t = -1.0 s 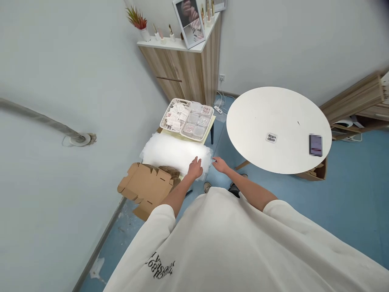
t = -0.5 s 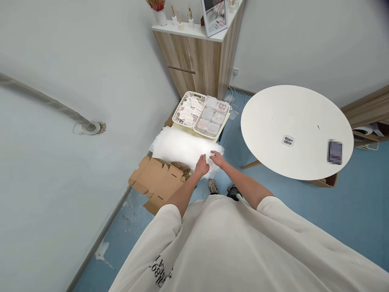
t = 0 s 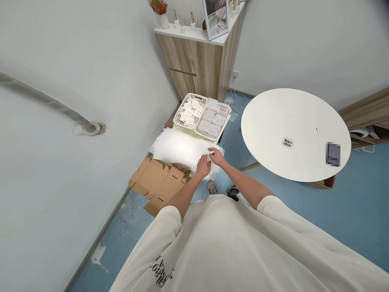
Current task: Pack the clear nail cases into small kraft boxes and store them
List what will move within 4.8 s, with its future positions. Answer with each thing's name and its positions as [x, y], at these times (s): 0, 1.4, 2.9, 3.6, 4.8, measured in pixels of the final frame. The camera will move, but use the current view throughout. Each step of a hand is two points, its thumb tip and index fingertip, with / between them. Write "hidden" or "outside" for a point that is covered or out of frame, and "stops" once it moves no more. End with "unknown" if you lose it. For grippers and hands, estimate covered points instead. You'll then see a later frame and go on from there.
clear nail case with dark nails: [288, 143] [288, 143] [288, 143] [287, 142] [294, 150]
bubble wrap sheet: [186, 151] [296, 147] [298, 141] [311, 128] [307, 136]
left hand: [209, 162]/[208, 155] [282, 157]/[277, 149] [280, 147]/[280, 142] [286, 144]/[289, 138] [294, 153]/[297, 146]

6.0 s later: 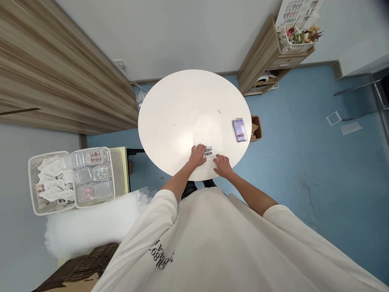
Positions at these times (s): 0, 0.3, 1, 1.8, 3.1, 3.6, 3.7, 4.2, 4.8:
bubble wrap sheet: [206, 140] [207, 140] [208, 134] [205, 133] [195, 136] [196, 136] [196, 136] [197, 144] [196, 140]
left hand: [205, 158]/[208, 148] [205, 157]/[209, 148] [204, 155]/[209, 150] [204, 156]/[208, 150] [197, 153]/[198, 151] [196, 156]/[198, 145] [194, 156]/[197, 146] [195, 168]/[198, 158] [192, 155]/[193, 149]
right hand: [215, 169]/[214, 161] [217, 166]/[215, 163] [215, 148]/[215, 148] [216, 157]/[211, 153] [202, 152]/[201, 149] [202, 155]/[200, 145] [202, 157]/[200, 146] [203, 167]/[199, 159] [205, 149]/[207, 142]

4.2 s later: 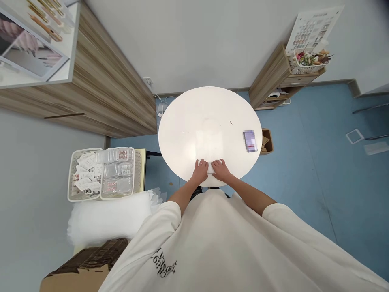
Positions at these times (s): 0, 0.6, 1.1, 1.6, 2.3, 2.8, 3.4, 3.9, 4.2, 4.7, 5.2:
bubble wrap sheet: [209, 151] [208, 147] [209, 148] [208, 147] [206, 147] [201, 148] [200, 148] [203, 146] [206, 145] stops
left hand: [206, 173]/[210, 164] [204, 160]/[205, 156] [209, 161]/[210, 150] [210, 160]/[215, 153] [209, 159]/[210, 152] [200, 161]/[201, 151] [199, 158]/[195, 157] [204, 158]/[199, 154] [208, 158]/[206, 154] [208, 160]/[210, 154] [206, 167]/[212, 162]
right hand: [213, 173]/[210, 165] [217, 156]/[218, 150] [221, 157]/[224, 153] [219, 157]/[223, 155] [216, 159]/[217, 155] [212, 158]/[210, 153] [209, 159]/[208, 152] [209, 159]/[208, 152] [210, 159]/[209, 151] [215, 162]/[209, 153] [216, 163]/[210, 156]

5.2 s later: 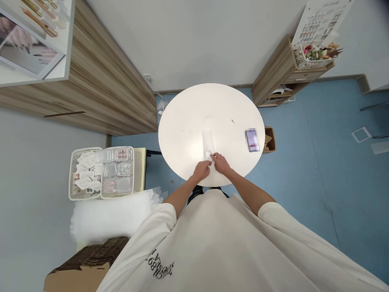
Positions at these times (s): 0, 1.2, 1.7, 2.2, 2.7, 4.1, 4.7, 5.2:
bubble wrap sheet: [208, 145] [206, 150] [207, 151] [207, 151] [206, 153] [188, 145] stops
left hand: [206, 167]/[213, 162] [206, 160]/[206, 157] [205, 164]/[204, 152] [203, 161]/[205, 151] [203, 158]/[203, 155] [182, 159]/[185, 148] [183, 162]/[184, 150] [193, 186]/[191, 175]
right hand: [217, 163]/[210, 155] [210, 159]/[210, 159] [211, 153]/[209, 149] [212, 159]/[207, 153] [209, 157]/[207, 153] [189, 148]/[191, 147] [193, 152]/[195, 149] [206, 174]/[205, 171]

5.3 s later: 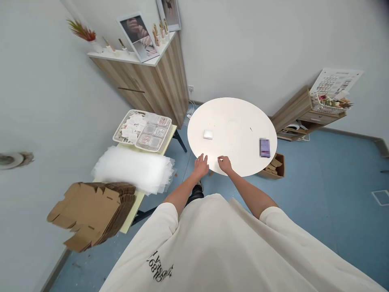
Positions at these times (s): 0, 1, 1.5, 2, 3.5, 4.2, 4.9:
flat kraft box blank: [84, 213] [84, 213] [90, 207] [86, 206] [213, 156] [230, 150] [230, 146]
left hand: [208, 165]/[207, 156] [114, 224]/[111, 214] [100, 228]/[98, 222] [87, 239]/[91, 223] [209, 173]/[209, 161] [225, 160]/[226, 155] [220, 159]/[223, 154]
right hand: [219, 160]/[217, 159] [131, 209]/[128, 207] [112, 215]/[109, 213] [103, 218]/[94, 217] [221, 166]/[215, 155] [236, 162]/[234, 153] [229, 162]/[230, 153]

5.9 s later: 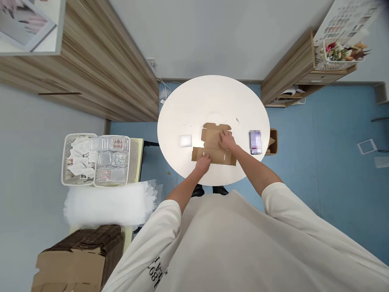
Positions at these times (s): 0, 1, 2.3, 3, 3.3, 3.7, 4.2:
left hand: [207, 162]/[210, 162] [208, 160]/[211, 159] [202, 156]/[200, 150] [207, 153]/[204, 152] [204, 153]/[203, 155] [204, 154]/[204, 155] [209, 157]/[208, 147]
right hand: [220, 141]/[220, 135] [212, 158]/[214, 143] unknown

